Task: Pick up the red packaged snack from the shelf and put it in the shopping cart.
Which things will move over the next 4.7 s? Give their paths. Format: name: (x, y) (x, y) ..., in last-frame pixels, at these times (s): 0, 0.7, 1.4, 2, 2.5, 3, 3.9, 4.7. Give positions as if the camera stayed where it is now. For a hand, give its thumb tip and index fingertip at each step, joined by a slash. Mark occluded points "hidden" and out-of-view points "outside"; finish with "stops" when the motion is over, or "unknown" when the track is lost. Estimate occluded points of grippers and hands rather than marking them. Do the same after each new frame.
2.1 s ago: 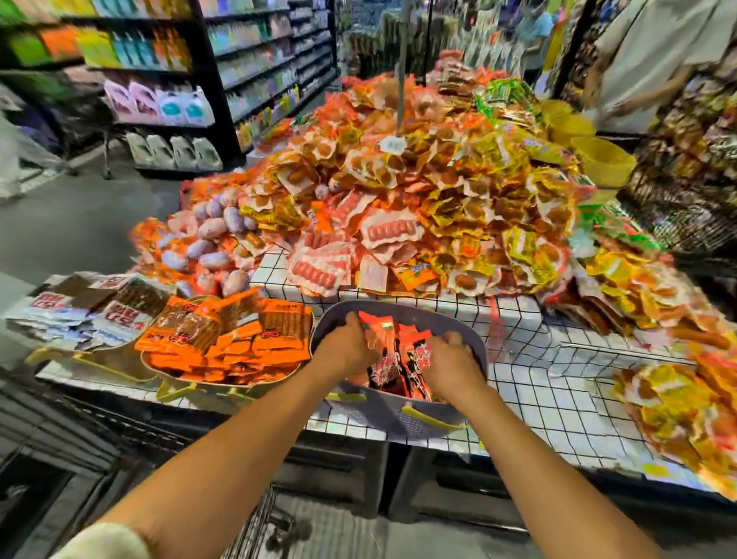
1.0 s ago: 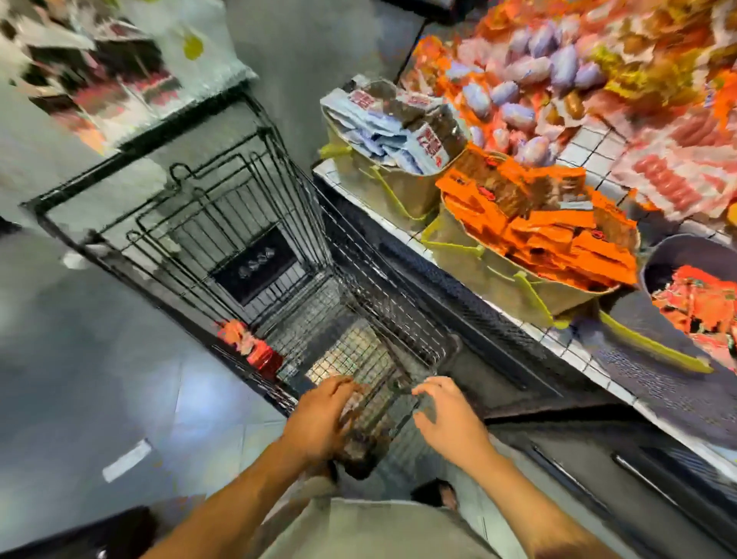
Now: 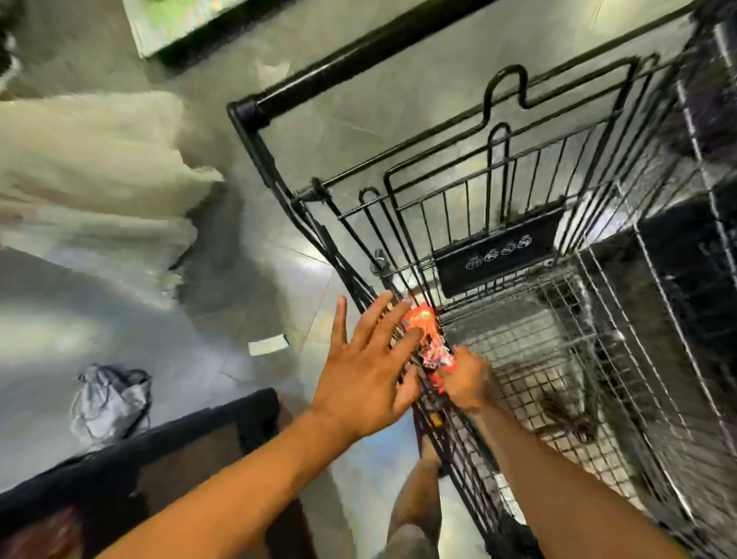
red snack packets: (430, 343) (430, 303) (359, 317) (368, 327) (716, 472) hidden hidden hidden
red snack packets: hidden hidden (430, 343) (446, 352) outside hidden hidden hidden
left hand: (407, 372)/(413, 328) (435, 325)/(411, 288) (375, 312)/(377, 303) (389, 331)/(396, 321) outside unknown
right hand: (438, 365)/(447, 366) (440, 344)/(427, 331) (427, 356)/(436, 346) (474, 368)/(471, 360) outside unknown

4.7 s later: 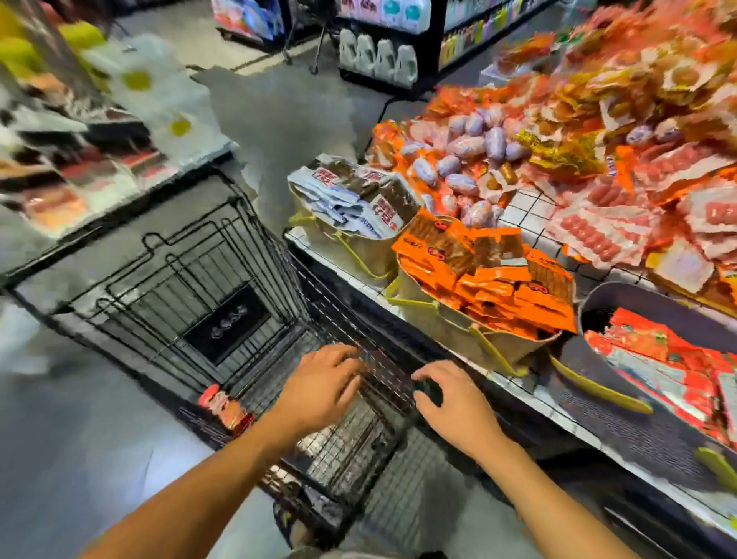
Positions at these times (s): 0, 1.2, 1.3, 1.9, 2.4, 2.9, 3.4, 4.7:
red snack packets: (226, 409) (207, 406) (202, 403) (184, 387) (96, 338) (80, 350) (79, 349) (239, 325)
red snack packets: hidden hidden hidden hidden (171, 391) (212, 406) (217, 412) (346, 343)
left hand: (359, 378)/(358, 374) (163, 387)/(170, 378) (162, 388)/(170, 378) (161, 386)/(169, 372) (136, 349)/(141, 347) (110, 365)/(116, 366) (112, 365)/(118, 370) (284, 339)/(291, 332)
right hand: (416, 391)/(411, 377) (235, 427)/(242, 428) (229, 422)/(235, 422) (221, 409)/(217, 406) (169, 364)/(162, 364) (215, 417)/(221, 416) (215, 419)/(229, 411) (358, 362)/(349, 353)

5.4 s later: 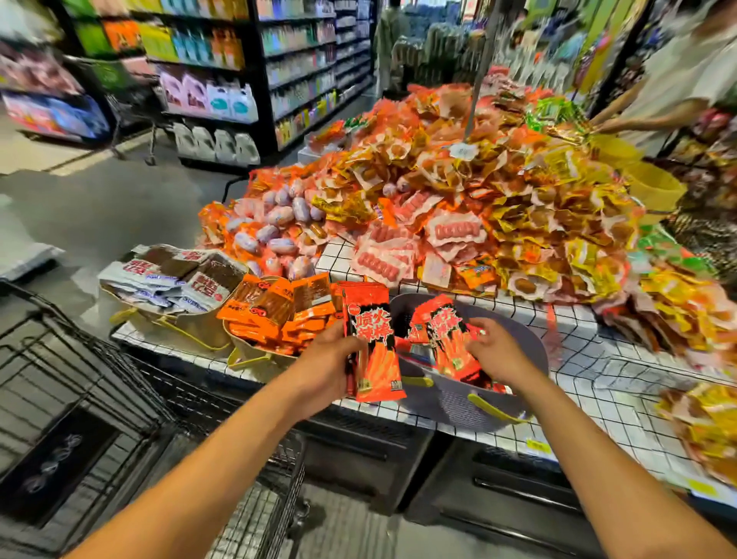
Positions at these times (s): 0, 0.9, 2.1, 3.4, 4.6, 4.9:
red snack packets: (373, 342) (445, 326) hidden hidden hidden hidden
red snack packets: (447, 338) (490, 340) hidden hidden hidden hidden
left hand: (365, 347)/(374, 336) (431, 321)/(442, 285) (35, 523)/(45, 505) outside outside outside
right hand: (466, 343)/(468, 326) (490, 342)/(497, 312) (118, 498)/(127, 485) outside outside outside

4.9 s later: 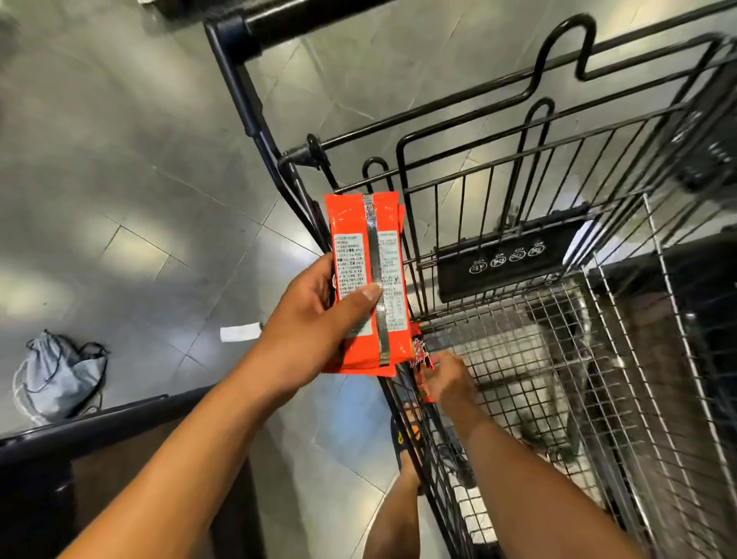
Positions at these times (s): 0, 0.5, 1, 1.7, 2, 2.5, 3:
red snack packets: (371, 284) (425, 338) hidden hidden hidden hidden hidden
red snack packet: (423, 362) (516, 396) hidden hidden hidden hidden hidden
left hand: (371, 289)/(376, 263) (431, 348)/(432, 315) unknown
right hand: (427, 374)/(428, 372) (523, 417)/(531, 419) unknown

